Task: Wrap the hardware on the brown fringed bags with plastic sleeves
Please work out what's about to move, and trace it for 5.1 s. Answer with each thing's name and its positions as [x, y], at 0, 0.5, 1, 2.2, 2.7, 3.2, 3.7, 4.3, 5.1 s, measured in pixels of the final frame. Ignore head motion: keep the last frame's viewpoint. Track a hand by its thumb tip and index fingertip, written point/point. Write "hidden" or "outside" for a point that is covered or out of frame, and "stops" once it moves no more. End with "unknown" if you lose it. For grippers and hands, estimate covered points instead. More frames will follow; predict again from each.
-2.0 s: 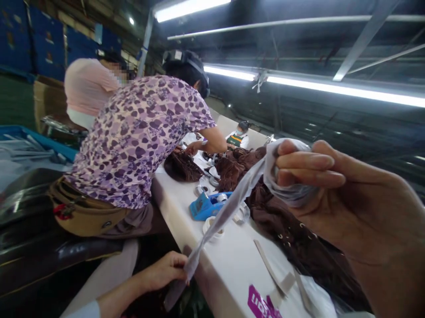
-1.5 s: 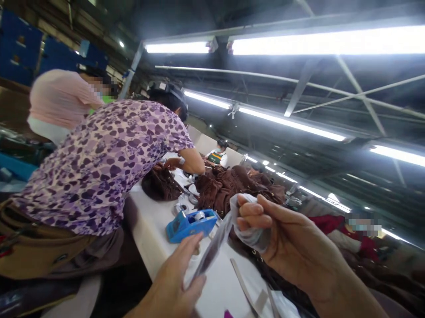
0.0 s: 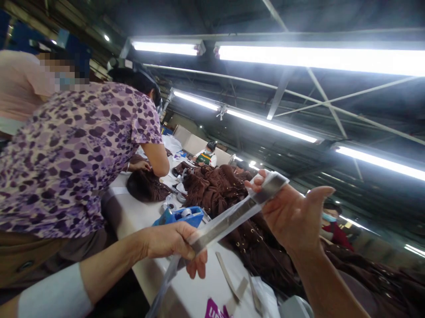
bag strap in a translucent plastic sleeve: [266, 190] [225, 229] [218, 242] [240, 228] [241, 228] [261, 229] [243, 227] [231, 234] [200, 250]
left hand: [196, 265]/[205, 267] [183, 249]/[184, 263] [185, 259]/[185, 262] [152, 284]/[151, 283] [172, 279]/[166, 296] [172, 291]/[164, 287] outside [214, 240]/[219, 254] [173, 279]/[173, 294]
right hand: [336, 181]/[266, 174] [221, 248]/[229, 251] [221, 224]/[222, 266] [246, 215]/[242, 221] [243, 221]/[240, 229] [270, 220]/[268, 220] [255, 222]/[244, 217] [241, 214]/[222, 211] [184, 292]/[193, 252]

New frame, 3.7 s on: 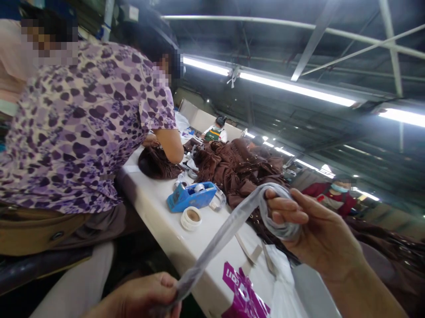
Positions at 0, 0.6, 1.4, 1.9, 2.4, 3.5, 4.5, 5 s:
bag strap in a translucent plastic sleeve: [267, 203] [255, 211] [216, 224] [208, 261] [228, 266] [221, 242] [216, 231] [228, 242]
left hand: [185, 292]/outside [233, 216]/[237, 229] [191, 252]/[192, 263] [187, 279]/[187, 266] [189, 274]/[193, 276] [195, 246]/[193, 249] [200, 233]/[210, 232] unknown
right hand: [290, 198]/[273, 192] [275, 189]/[246, 186] [202, 261]/[208, 225] [203, 254]/[226, 283] [205, 251]/[231, 296] [227, 222]/[219, 255] [230, 214]/[215, 254] unknown

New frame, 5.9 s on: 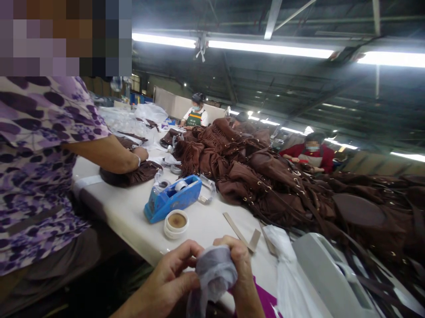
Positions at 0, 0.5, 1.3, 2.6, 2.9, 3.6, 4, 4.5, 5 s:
bag strap in a translucent plastic sleeve: [215, 272] [210, 259] [196, 264] hidden [203, 253] [207, 262] [216, 268] [223, 270] [232, 265]
small cardboard strip: [254, 239] [254, 239] [254, 239] [266, 233] [270, 228] [228, 280] [237, 285] [235, 285] [217, 249]
left hand: [206, 270]/[204, 268] [202, 261]/[202, 262] [196, 263]/[201, 244] unknown
right hand: [236, 249]/[218, 262] [227, 223]/[214, 226] [203, 259]/[197, 232] [267, 219]/[266, 225] [268, 224]/[265, 224] [233, 287]/[239, 299] [240, 286]/[247, 305] [238, 274]/[236, 290] [232, 269]/[232, 269]

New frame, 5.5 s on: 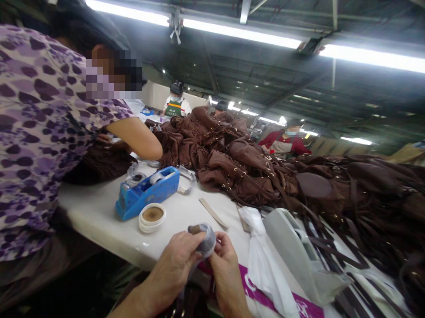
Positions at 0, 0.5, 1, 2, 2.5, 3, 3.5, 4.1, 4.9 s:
bag strap in a translucent plastic sleeve: [205, 242] [198, 246] [194, 247] [197, 249] [201, 255] [194, 254] [186, 273] [191, 264] [188, 268]
small cardboard strip: [194, 230] [191, 226] [189, 226] [200, 229] [203, 248] [198, 243] [190, 259] [191, 255] [187, 256]
left hand: [200, 253]/[211, 241] [194, 251]/[198, 232] [198, 244]/[203, 228] [198, 253]/[209, 247] [197, 261]/[206, 262] [193, 260]/[199, 263] [190, 273]/[192, 275] [188, 267]/[196, 271] [191, 256]/[202, 268]
right hand: [200, 243]/[209, 240] [200, 249]/[201, 251] [203, 242]/[210, 249] [214, 263]/[202, 266] [203, 254]/[210, 263] [197, 248]/[197, 236] [194, 251]/[186, 265] [195, 247]/[187, 259] [188, 254]/[180, 256]

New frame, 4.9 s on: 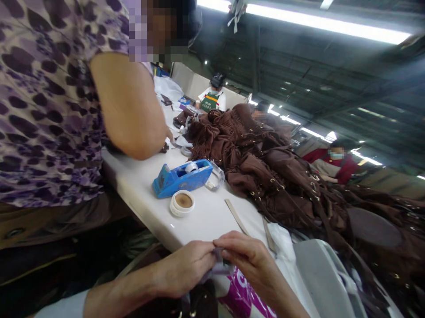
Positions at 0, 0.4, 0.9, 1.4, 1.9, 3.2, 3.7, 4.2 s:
bag strap in a translucent plastic sleeve: [218, 263] [213, 269] [205, 279] [198, 278] [204, 279] hidden hidden [214, 260]
small cardboard strip: [218, 252] [217, 252] [219, 263] [216, 266] [221, 261] hidden hidden [217, 243]
left hand: [223, 253]/[230, 269] [220, 259]/[228, 271] [219, 270]/[220, 275] [212, 264]/[221, 266] [227, 261]/[223, 273] unknown
right hand: [219, 251]/[211, 249] [223, 245]/[219, 259] [226, 263]/[212, 268] [220, 271]/[219, 277] [228, 267]/[224, 281] [361, 292]/[361, 296] outside outside

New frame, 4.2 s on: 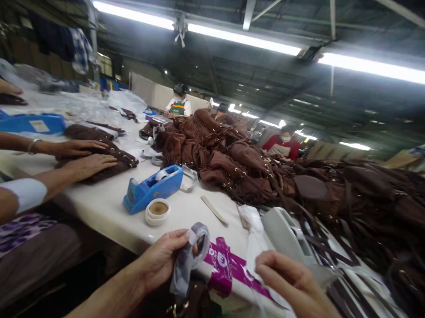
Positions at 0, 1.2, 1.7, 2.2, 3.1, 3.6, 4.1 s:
bag strap in a translucent plastic sleeve: [191, 252] [196, 257] [200, 258] [202, 262] [210, 267] [207, 264] [217, 249]
small cardboard strip: [193, 237] [199, 245] [202, 251] [206, 256] [218, 260] [213, 260] [221, 254]
left hand: [199, 234]/[197, 246] [205, 244]/[208, 248] [207, 250]/[212, 252] [208, 256]/[217, 257] [199, 264]/[202, 252] [202, 256]/[199, 259] [203, 263]/[210, 265]
right hand: [266, 271]/[271, 286] [202, 251]/[207, 261] [200, 253]/[204, 254] [202, 262]/[205, 265] [222, 265]/[225, 282] [215, 264]/[213, 268] [207, 256]/[208, 251]

